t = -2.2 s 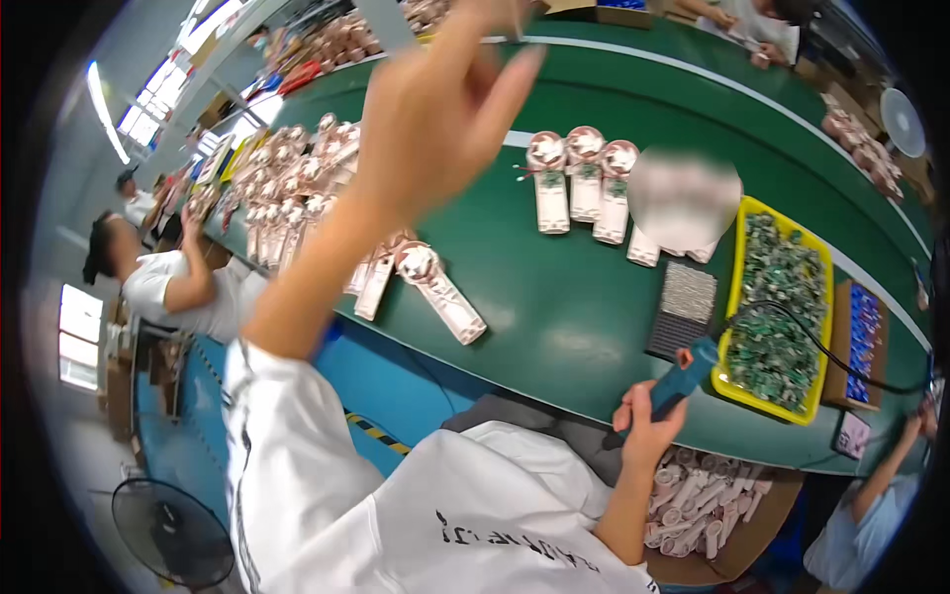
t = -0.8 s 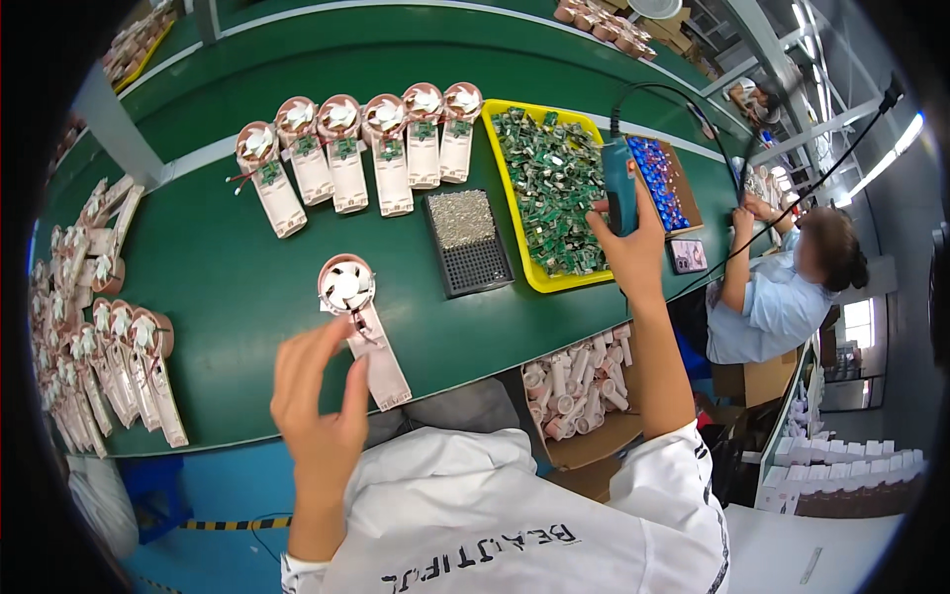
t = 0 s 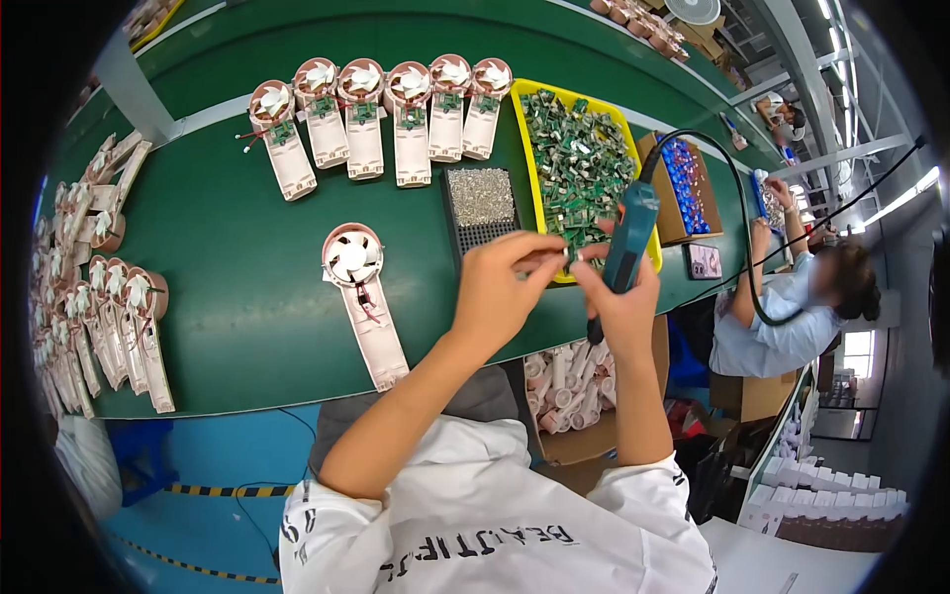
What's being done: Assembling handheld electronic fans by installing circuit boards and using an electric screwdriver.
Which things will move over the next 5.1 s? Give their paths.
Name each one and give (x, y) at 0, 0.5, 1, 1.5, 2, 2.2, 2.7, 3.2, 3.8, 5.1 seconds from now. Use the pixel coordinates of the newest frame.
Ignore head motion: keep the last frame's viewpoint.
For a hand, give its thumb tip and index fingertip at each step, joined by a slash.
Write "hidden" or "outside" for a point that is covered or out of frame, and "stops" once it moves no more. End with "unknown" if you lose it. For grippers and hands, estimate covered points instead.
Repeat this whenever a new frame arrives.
teal electric screwdriver: (629, 245) (556, 321) (530, 335) (488, 335) (502, 340) (546, 342) (565, 366) (550, 373) (541, 383) (398, 286)
small green circuit board: (572, 257) (514, 350) (488, 364) (462, 358) (473, 363) (499, 362) (499, 383) (489, 393) (483, 396) (373, 309)
left hand: (559, 257)/(559, 239) (495, 354)/(468, 315) (472, 373)/(429, 348) (446, 370)/(403, 343) (458, 367)/(415, 340) (484, 361)/(436, 330) (479, 392)/(453, 333) (475, 396)/(417, 379) (469, 398)/(414, 391) (348, 306)/(338, 289)
right hand: (574, 263)/(604, 220) (517, 370)/(511, 337) (495, 381)/(491, 357) (465, 387)/(462, 331) (473, 387)/(469, 347) (499, 383)/(500, 342) (495, 411)/(505, 361) (477, 420)/(490, 369) (469, 423)/(485, 374) (389, 329)/(394, 281)

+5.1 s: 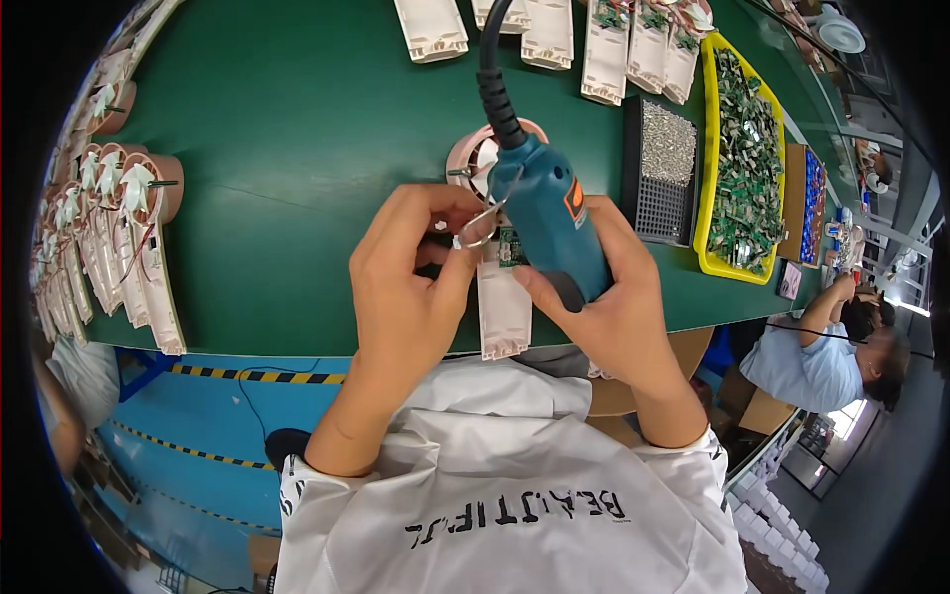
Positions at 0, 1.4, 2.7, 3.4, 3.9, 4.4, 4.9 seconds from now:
teal electric screwdriver: (552, 226) (574, 197) (869, 342) (820, 310) (819, 318) (815, 322) (815, 348)
pink handheld fan housing: (500, 245) (503, 227) (526, 229) (598, 213) (600, 214) (608, 222) (613, 219)
small green circuit board: (509, 247) (501, 250) (496, 232) (566, 232) (571, 234) (581, 234) (596, 232)
left hand: (471, 232)/(464, 206) (476, 252)/(465, 235) (492, 259)/(490, 213) (557, 255)/(561, 212) (561, 258)/(564, 217) (573, 256)/(579, 219) (588, 257)/(594, 216)
right hand: (525, 278)/(549, 219) (513, 247)/(540, 231) (892, 404)/(878, 255) (824, 358)/(812, 276) (794, 299)/(781, 277) (808, 371)/(791, 267) (776, 354)/(782, 312)

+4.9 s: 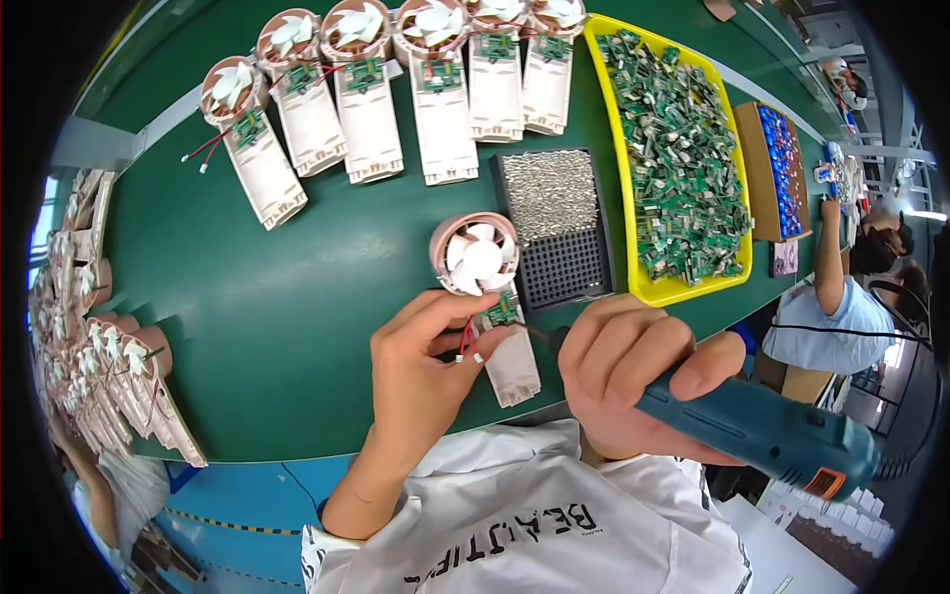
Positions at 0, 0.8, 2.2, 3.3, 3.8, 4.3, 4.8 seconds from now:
teal electric screwdriver: (742, 423) (754, 403) (473, 306) (405, 256) (483, 287) (452, 288) (499, 305)
pink handheld fan housing: (491, 307) (493, 309) (386, 354) (320, 318) (213, 133) (196, 125) (200, 127)
small green circuit board: (500, 309) (496, 311) (391, 360) (323, 317) (212, 129) hidden hidden
left hand: (500, 335)/(492, 296) (495, 337)/(492, 298) (384, 371)/(370, 334) (306, 321)/(293, 287) (205, 129)/(204, 117) (212, 130)/(186, 108) (276, 87)/(252, 36)
right hand: (681, 438)/(688, 385) (762, 434)/(704, 352) (416, 373)/(416, 347) (362, 328)/(373, 313) (434, 338)/(429, 325) (408, 355)/(403, 346) (449, 364)/(438, 347)

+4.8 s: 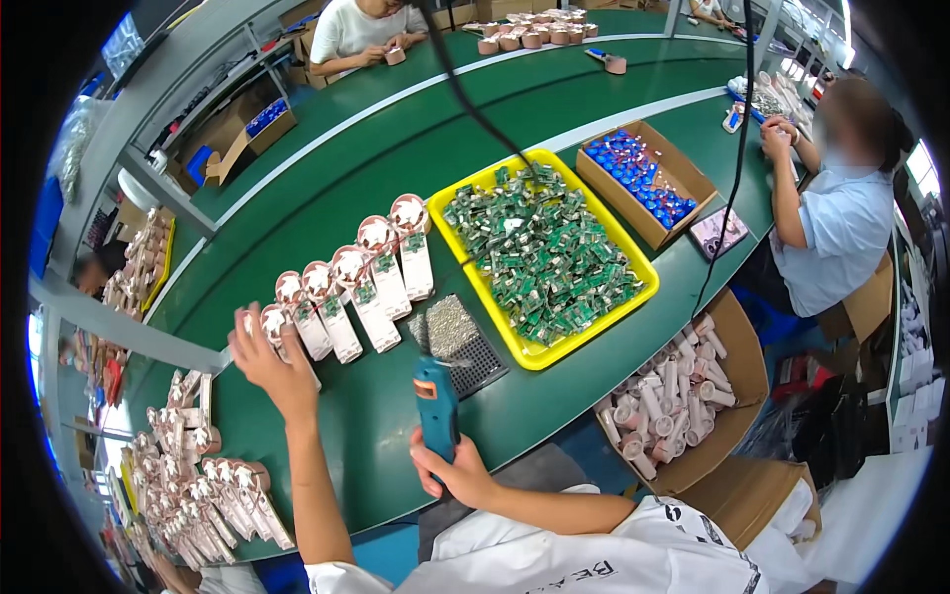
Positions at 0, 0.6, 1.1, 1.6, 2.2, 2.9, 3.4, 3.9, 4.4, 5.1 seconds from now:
teal electric screwdriver: (436, 413) (518, 361) (482, 388) (447, 453) (465, 433) (415, 424) (446, 419) (442, 411) (465, 414) (532, 358)
small green circuit board: hidden hidden (452, 419) (423, 475) (439, 480) (399, 467) (426, 457) (418, 461) (437, 459) (510, 402)
left hand: (283, 335)/(261, 313) (459, 281)/(456, 276) (441, 425)/(443, 422) (413, 482)/(410, 464) (427, 492)/(401, 468) (397, 472)/(377, 470) (416, 465)/(387, 455) (403, 471)/(374, 464) (427, 469)/(395, 445) (496, 412)/(466, 423)
right hand: (412, 453)/(410, 448) (489, 393)/(486, 383) (465, 438)/(466, 414) (435, 495)/(435, 483) (447, 482)/(440, 459) (411, 473)/(414, 469) (426, 470)/(442, 470) (432, 467)/(429, 458) (446, 469)/(441, 449) (518, 406)/(514, 391)

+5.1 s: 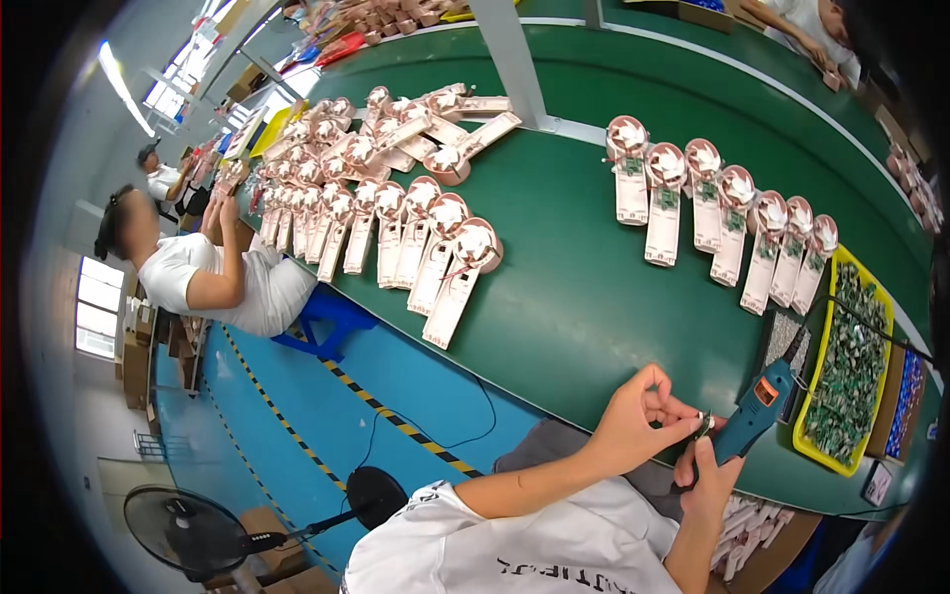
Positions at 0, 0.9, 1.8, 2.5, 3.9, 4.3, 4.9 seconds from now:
teal electric screwdriver: (751, 416) (758, 400) (582, 298) (593, 331) (701, 404) (645, 379) (675, 369)
small green circuit board: (704, 425) (714, 408) (540, 320) (548, 346) (645, 410) (614, 391) (613, 392)
pink handheld fan housing: (460, 279) (460, 279) (501, 305) (514, 329) (604, 380) (604, 387) (612, 389)
pink handheld fan housing: (438, 251) (438, 251) (483, 276) (494, 279) (498, 288) stops
pink handheld fan housing: (414, 230) (414, 230) (453, 240) (458, 242) (471, 260) stops
pink handheld fan housing: (389, 233) (389, 212) (413, 234) (416, 236) (438, 251) stops
pink handheld fan housing: (361, 226) (362, 207) (378, 220) (381, 227) (411, 239) stops
left hand: (690, 420)/(664, 398) (424, 233)/(379, 201) (462, 262)/(409, 218) (478, 319)/(489, 275) (595, 369)/(592, 355) (599, 361)/(596, 353) (600, 368)/(602, 355)
right hand: (702, 435)/(705, 419) (717, 420)/(718, 406) (542, 332)/(540, 314) (548, 352)/(552, 332) (639, 422)/(652, 402) (612, 410)/(640, 388) (624, 399)/(643, 398)

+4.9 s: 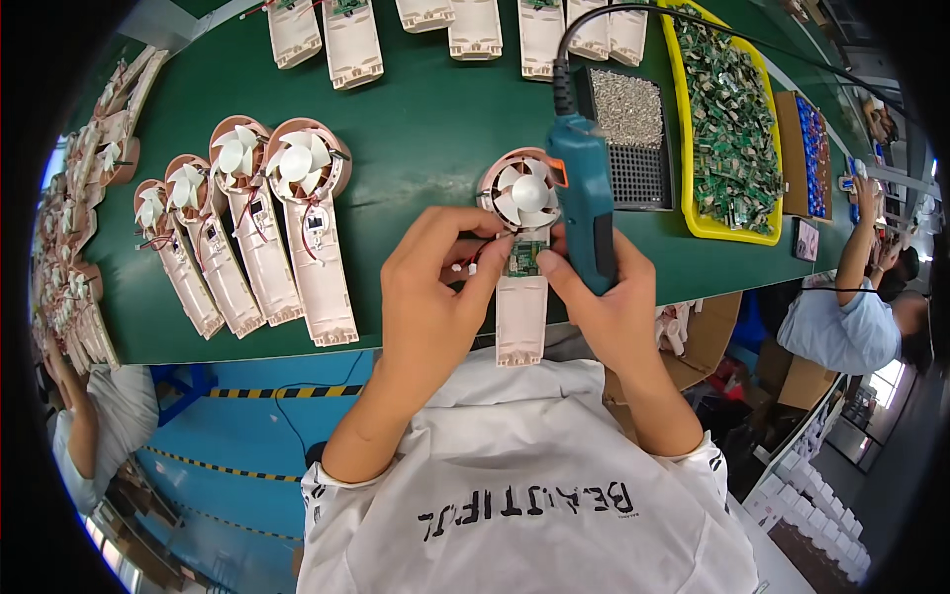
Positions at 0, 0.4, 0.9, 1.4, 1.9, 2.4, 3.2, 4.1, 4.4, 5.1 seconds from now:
teal electric screwdriver: (585, 200) (561, 204) (549, 204) (553, 202) (837, 272) (815, 249) (809, 214) (812, 250) (821, 264) (780, 234)
small green circuit board: (524, 257) (522, 262) (516, 265) (523, 259) (537, 228) (531, 227) (537, 226) (539, 224) (544, 221) (560, 219)
pink handheld fan housing: (521, 255) (517, 255) (516, 259) (516, 256) (533, 223) (526, 219) (533, 220) (535, 217) (542, 217) (556, 215)
left hand: (498, 242)/(491, 226) (498, 255)/(486, 240) (495, 266)/(500, 241) (519, 283)/(512, 243) (535, 254)/(525, 215) (531, 250)/(522, 208) (536, 247)/(526, 207) (537, 247)/(532, 207) (545, 246)/(535, 209) (560, 245)/(551, 204)
right hand: (544, 261)/(560, 246) (533, 259)/(547, 257) (530, 260)/(546, 255) (534, 264)/(544, 247) (848, 354)/(843, 224) (837, 322)/(809, 204) (844, 276)/(807, 179) (824, 340)/(794, 199) (843, 348)/(821, 208) (831, 349)/(757, 161)

